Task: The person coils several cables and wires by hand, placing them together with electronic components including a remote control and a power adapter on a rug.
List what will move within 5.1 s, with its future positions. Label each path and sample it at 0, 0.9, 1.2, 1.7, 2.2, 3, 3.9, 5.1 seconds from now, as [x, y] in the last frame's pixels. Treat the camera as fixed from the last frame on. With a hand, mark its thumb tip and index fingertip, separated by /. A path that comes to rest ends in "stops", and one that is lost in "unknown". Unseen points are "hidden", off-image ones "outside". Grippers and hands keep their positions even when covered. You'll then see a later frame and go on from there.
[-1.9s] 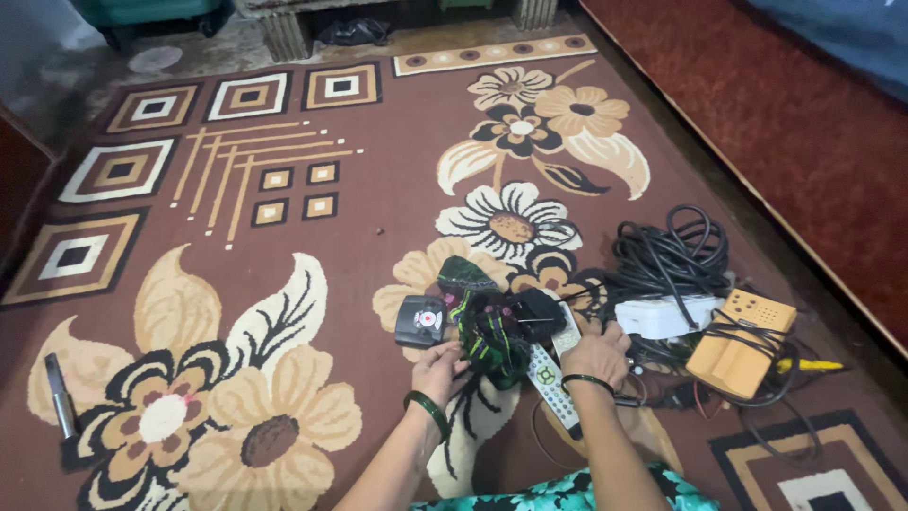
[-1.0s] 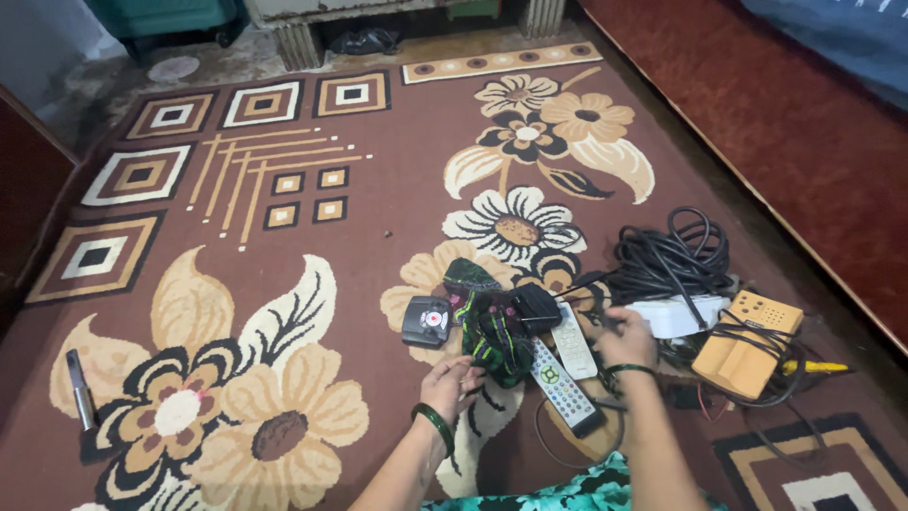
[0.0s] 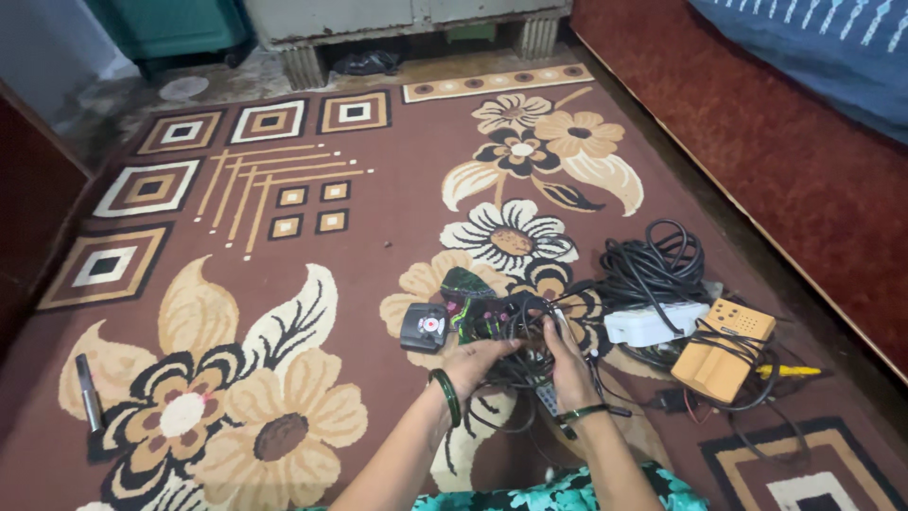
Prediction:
thin black cable: [525, 345] [461, 349] [464, 343] [460, 344] [482, 346] [478, 348] [413, 326] [439, 341]
left hand: [510, 343]/[516, 350] [432, 356]/[448, 346] [441, 352]/[453, 343] [415, 342]/[445, 349] [411, 356]/[423, 349] [286, 316]/[288, 333] [379, 282]/[421, 277] [399, 343]/[425, 337]
right hand: [551, 323]/[532, 313] [488, 383]/[480, 377] [470, 379]/[472, 361] [477, 374]/[478, 368] [506, 367]/[508, 351] [534, 369]/[539, 364] [405, 361]/[403, 322] [471, 313]/[479, 318]

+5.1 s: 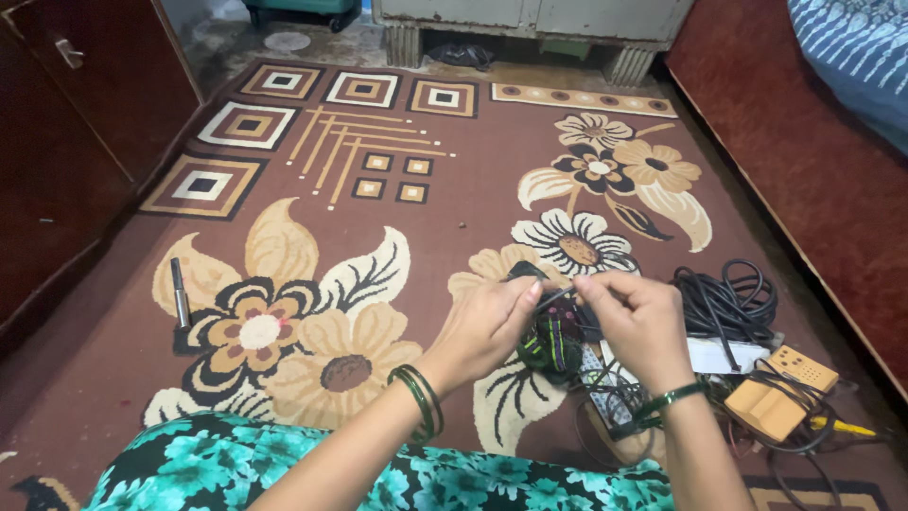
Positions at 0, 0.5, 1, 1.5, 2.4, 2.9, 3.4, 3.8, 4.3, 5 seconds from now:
thin black cable: [550, 301] [519, 285] [493, 241] [538, 319] [504, 262] [500, 293] [457, 281] [492, 290] [505, 316] [447, 288]
left hand: [532, 289]/[543, 293] [506, 246]/[551, 246] [507, 251]/[497, 210] [552, 273]/[569, 323] [533, 277]/[517, 267] [491, 244]/[523, 280] [437, 241]/[463, 244] [511, 300]/[498, 299] [509, 268]/[533, 322] [427, 236]/[461, 250]
right hand: [585, 283]/[585, 291] [550, 287]/[529, 285] [536, 297]/[535, 319] [573, 270]/[569, 289] [562, 271]/[578, 288] [536, 280]/[538, 296] [519, 329]/[514, 359] [559, 295]/[567, 309] [524, 295]/[509, 308] [507, 372]/[510, 381]

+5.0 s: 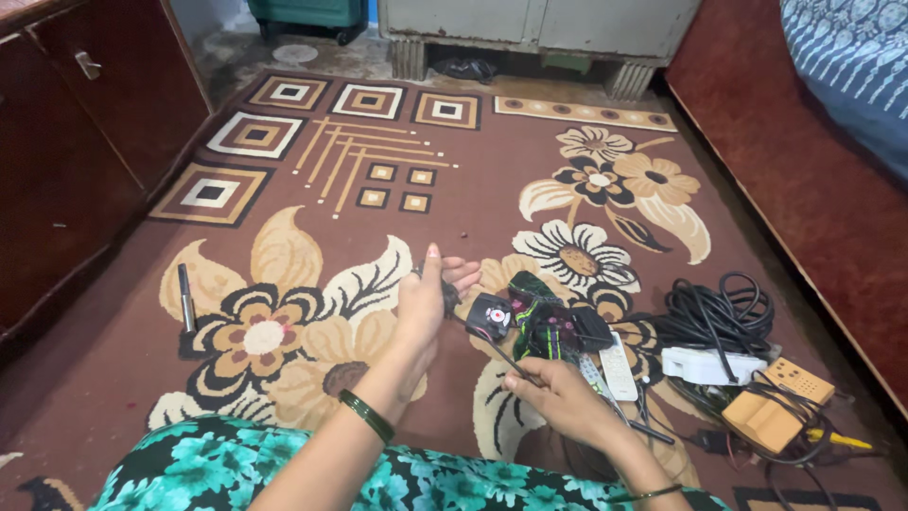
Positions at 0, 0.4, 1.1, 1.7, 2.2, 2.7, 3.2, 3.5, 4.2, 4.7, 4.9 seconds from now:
thin black cable: [447, 298] [436, 285] [268, 301] [365, 264] [486, 339] [440, 287] [495, 375] [492, 372] [495, 344] [488, 326] [509, 350]
left hand: [428, 247]/[462, 260] [412, 229]/[447, 242] [225, 268]/[260, 267] [361, 223]/[383, 243] [516, 289]/[525, 333] [425, 251]/[446, 259] [512, 344]/[523, 367] [513, 354]/[532, 375] [514, 370]/[530, 333] [506, 337]/[494, 322] [514, 329]/[503, 352]
right hand: [506, 383]/[509, 391] [537, 401]/[516, 378] [721, 394]/[711, 389] [645, 346]/[657, 311] [533, 317]/[531, 325] [497, 365]/[498, 374] [535, 334]/[547, 335] [542, 329]/[542, 339] [502, 375]/[494, 392] [497, 398]/[498, 393] [532, 346]/[537, 346]

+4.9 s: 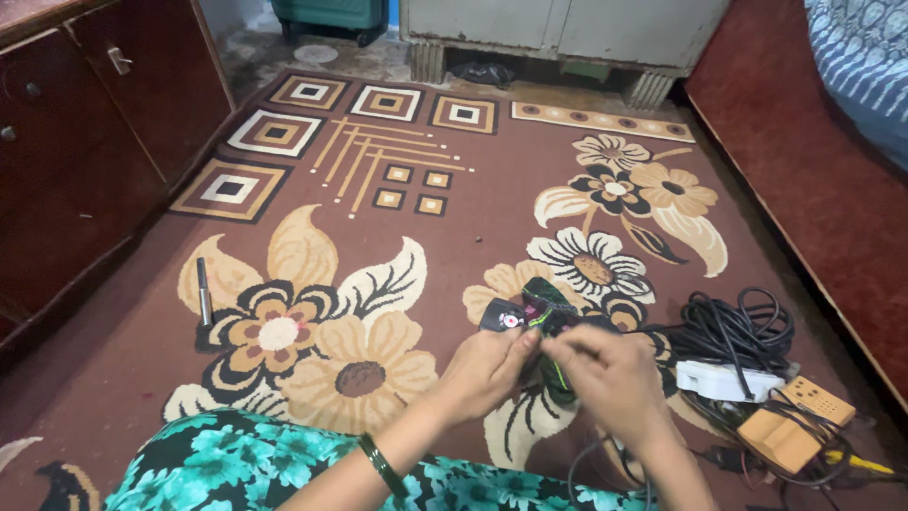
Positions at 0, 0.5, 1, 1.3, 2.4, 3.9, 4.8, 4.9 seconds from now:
thin black cable: [528, 355] [516, 346] [477, 298] [485, 308] [511, 320] [499, 347] [521, 357] [519, 357]
left hand: [534, 334]/[521, 357] [509, 297]/[543, 343] [457, 258]/[492, 266] [502, 315]/[485, 311] [508, 294]/[547, 304] [514, 314]/[524, 318] [540, 339]/[546, 364] [546, 346]/[543, 379]
right hand: [552, 352]/[557, 352] [545, 305]/[530, 327] [493, 371]/[490, 386] [520, 376]/[525, 378] [509, 369]/[501, 372] [511, 378]/[505, 379] [531, 378]/[533, 369] [538, 375]/[536, 369]

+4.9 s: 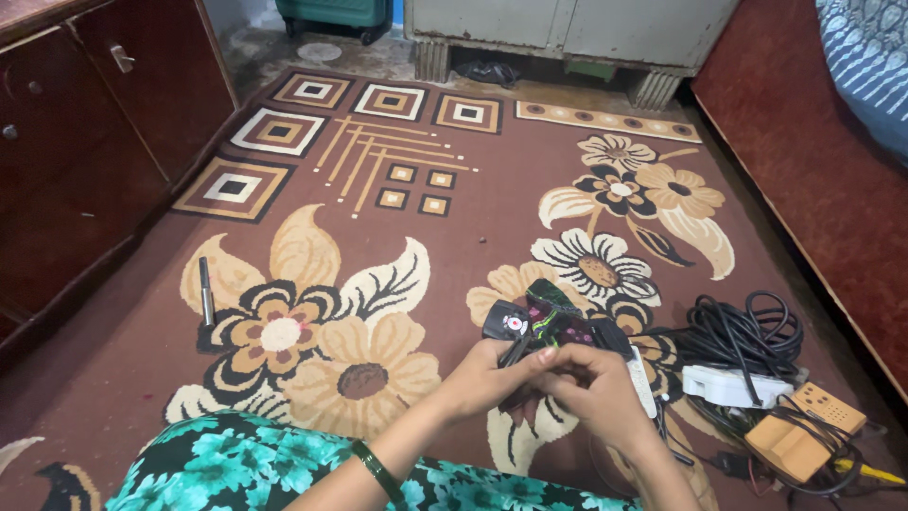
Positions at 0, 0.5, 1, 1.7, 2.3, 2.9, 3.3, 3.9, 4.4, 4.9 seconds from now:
thin black cable: [521, 362] [525, 374] [529, 376] [560, 351] [553, 357] [562, 358] [566, 353] [582, 356] [439, 313] [433, 327]
left hand: [547, 352]/[544, 384] [563, 400]/[556, 396] [548, 317]/[553, 351] [560, 354]/[554, 330] [547, 351]/[546, 334] [558, 356]/[548, 331] [557, 347]/[551, 327] [579, 360]/[570, 328] [439, 315]/[426, 308] [444, 336]/[406, 317]
right hand: [540, 380]/[538, 373] [548, 379]/[534, 339] [538, 340]/[521, 345] [576, 323]/[573, 338] [560, 349]/[560, 339] [566, 359]/[568, 339] [571, 359]/[572, 332] [585, 360]/[599, 337] [567, 345]/[580, 327] [615, 348]/[623, 338]

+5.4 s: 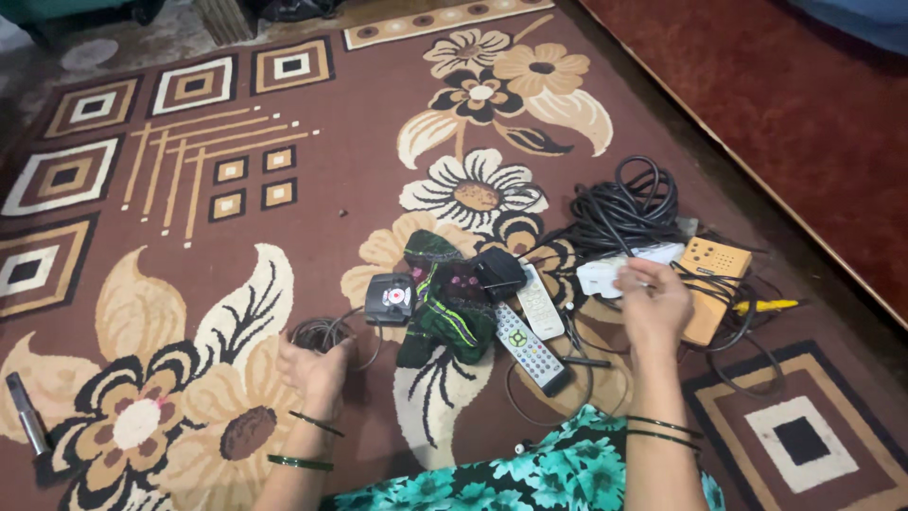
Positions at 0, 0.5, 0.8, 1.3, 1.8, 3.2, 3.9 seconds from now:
thin black cable: [325, 339] [315, 340] [313, 339] [325, 352] [381, 336] [373, 332] [334, 357]
left hand: [351, 343]/[278, 333] [345, 344]/[275, 338] [328, 339]/[278, 335] [330, 355]/[294, 344] [374, 350]/[346, 325] [355, 331]/[355, 319] [379, 380]/[339, 342]
right hand: [622, 274]/[630, 264] [686, 286]/[713, 281] [686, 283]/[711, 278] [550, 263]/[552, 254] [388, 350]/[418, 302] [417, 335]/[419, 315] [438, 316]/[442, 298]

